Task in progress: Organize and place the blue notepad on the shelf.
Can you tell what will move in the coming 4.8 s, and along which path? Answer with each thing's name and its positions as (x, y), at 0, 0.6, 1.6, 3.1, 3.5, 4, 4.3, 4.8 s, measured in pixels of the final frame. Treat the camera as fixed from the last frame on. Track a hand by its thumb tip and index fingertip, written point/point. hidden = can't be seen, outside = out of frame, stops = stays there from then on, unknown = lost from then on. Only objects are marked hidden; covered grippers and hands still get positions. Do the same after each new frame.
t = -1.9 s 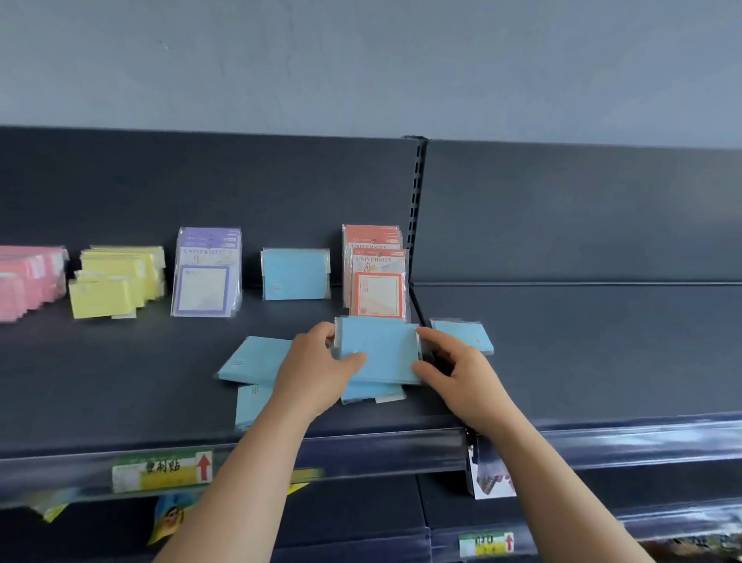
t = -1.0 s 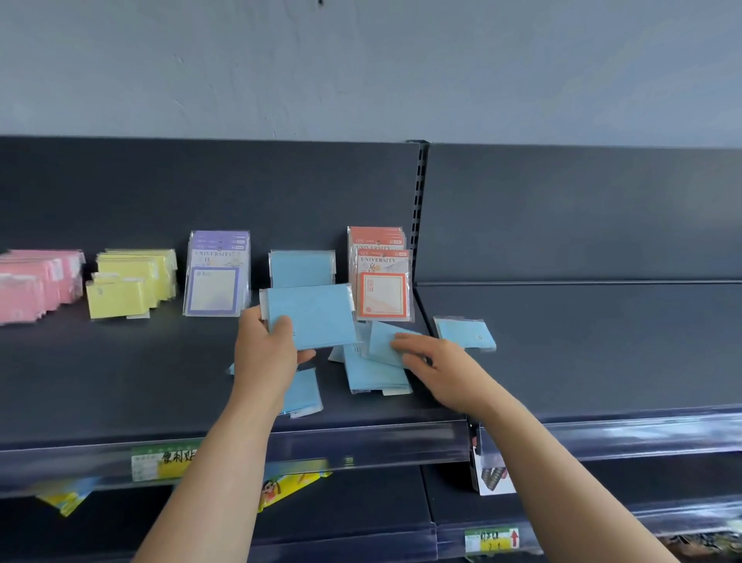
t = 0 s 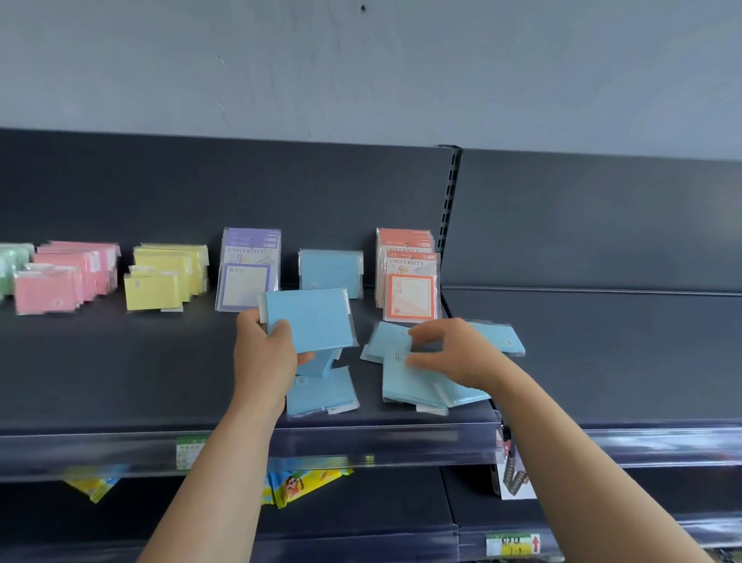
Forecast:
wide blue notepad: (308, 320) (325, 290) (330, 277) stops
square blue notepad: (315, 361) (315, 361) (315, 361) (308, 346) (357, 335) (392, 369) (381, 352) (356, 342)
square blue notepad: (412, 380) (412, 380) (412, 380) (412, 380) (412, 380) (412, 380) (420, 357) (401, 346)
square blue notepad: (460, 388) (460, 388) (460, 388) (460, 388) (459, 372) (465, 375) (468, 369) (468, 347)
left hand: (282, 318)/(274, 304) (292, 298)/(301, 279) (306, 294)/(308, 279) (316, 360)/(300, 322) (359, 324)/(342, 321) (398, 350)/(379, 353) (389, 339)/(371, 327) (367, 331)/(367, 321)
right hand: (406, 361)/(408, 332) (363, 299)/(355, 283) (362, 290)/(362, 283) (411, 341)/(411, 316) (465, 388)/(464, 352) (461, 391)/(469, 346) (472, 377)/(484, 328) (478, 357)/(473, 332)

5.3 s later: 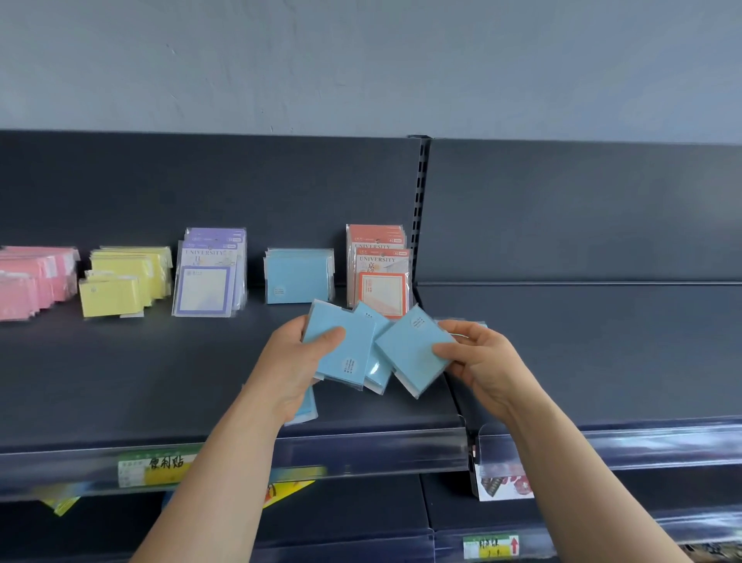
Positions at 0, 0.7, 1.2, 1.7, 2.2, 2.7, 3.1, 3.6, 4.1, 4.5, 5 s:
square blue notepad: (340, 344) (351, 335) (359, 362) (386, 365) (390, 365) (311, 309) (299, 294) stops
square blue notepad: (373, 352) (370, 298) hidden hidden hidden hidden hidden hidden hidden hidden hidden
square blue notepad: (415, 349) (405, 338) (410, 339) (396, 330) (390, 332) hidden hidden hidden hidden hidden hidden
left hand: (343, 329)/(345, 321) (352, 321)/(354, 314) (351, 353)/(362, 329) (379, 354)/(356, 331) (377, 365)/(365, 320) (294, 310)/(287, 282) (281, 295)/(277, 283) (285, 306)/(275, 282) (289, 311)/(275, 281) stops
right hand: (433, 349)/(434, 329) (403, 341)/(408, 315) (418, 327)/(405, 313) (426, 348)/(394, 320) (405, 371)/(397, 341) (324, 315)/(329, 298) (310, 300)/(317, 291) (308, 309)/(320, 287) stops

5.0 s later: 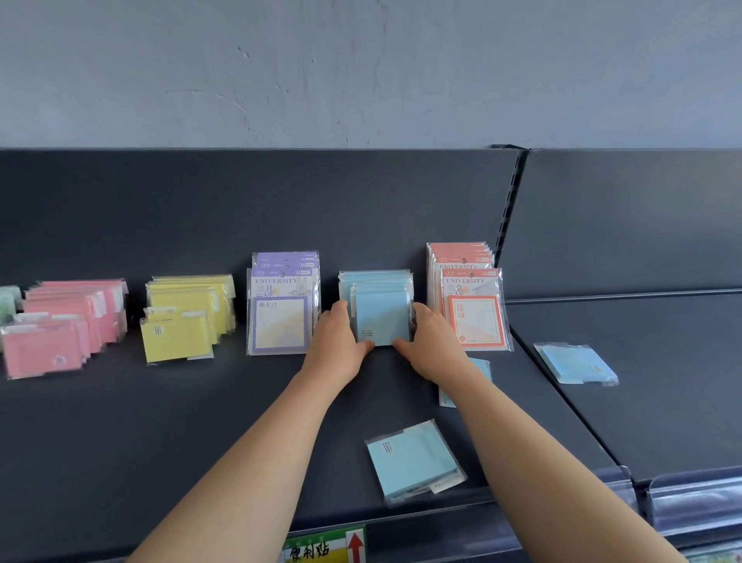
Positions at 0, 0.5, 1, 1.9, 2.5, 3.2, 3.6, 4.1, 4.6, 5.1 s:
small blue notepad: (414, 460) (414, 460) (420, 462) (491, 366) (488, 372) (504, 383) hidden hidden hidden hidden
small blue notepad: (466, 381) (466, 381) (471, 383) (536, 351) (486, 363) (495, 370) (435, 352) hidden hidden hidden
small blue notepad: (576, 363) (576, 363) (576, 363) (576, 363) (550, 359) (524, 366) (462, 370) (409, 369) (386, 342) (387, 339)
left hand: (372, 343)/(352, 307) (400, 343)/(375, 310) (419, 477)/(394, 422) (468, 372)/(478, 349) (472, 375)/(459, 351) (489, 368)/(480, 355) (444, 364)/(427, 344) (385, 371)/(371, 350) (365, 348)/(359, 332) (371, 353)/(360, 327)
right hand: (396, 339)/(405, 315) (449, 348)/(450, 309) (469, 402)/(473, 344) (531, 362)/(538, 326) (560, 360)/(557, 345) (541, 358)/(537, 348) (477, 370)/(477, 349) (418, 376)/(418, 333) (397, 352)/(407, 321) (395, 360)/(402, 325)

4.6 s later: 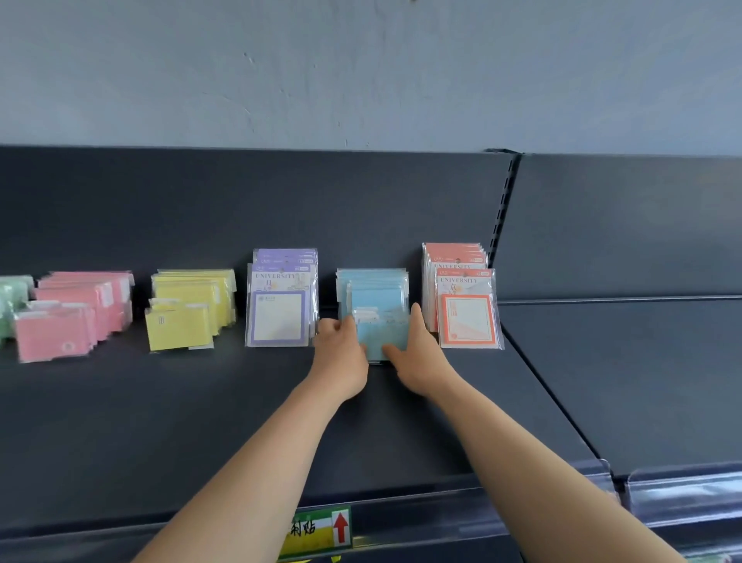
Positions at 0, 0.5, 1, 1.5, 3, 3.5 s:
left hand: (360, 343)/(355, 327) (365, 347)/(356, 323) (372, 347)/(355, 320) (362, 290)/(355, 291) (455, 329)/(436, 305) (440, 321)/(425, 285)
right hand: (390, 347)/(401, 318) (388, 355)/(396, 321) (381, 356)/(397, 317) (396, 291)/(406, 286) (486, 331)/(506, 301) (472, 317)/(473, 294)

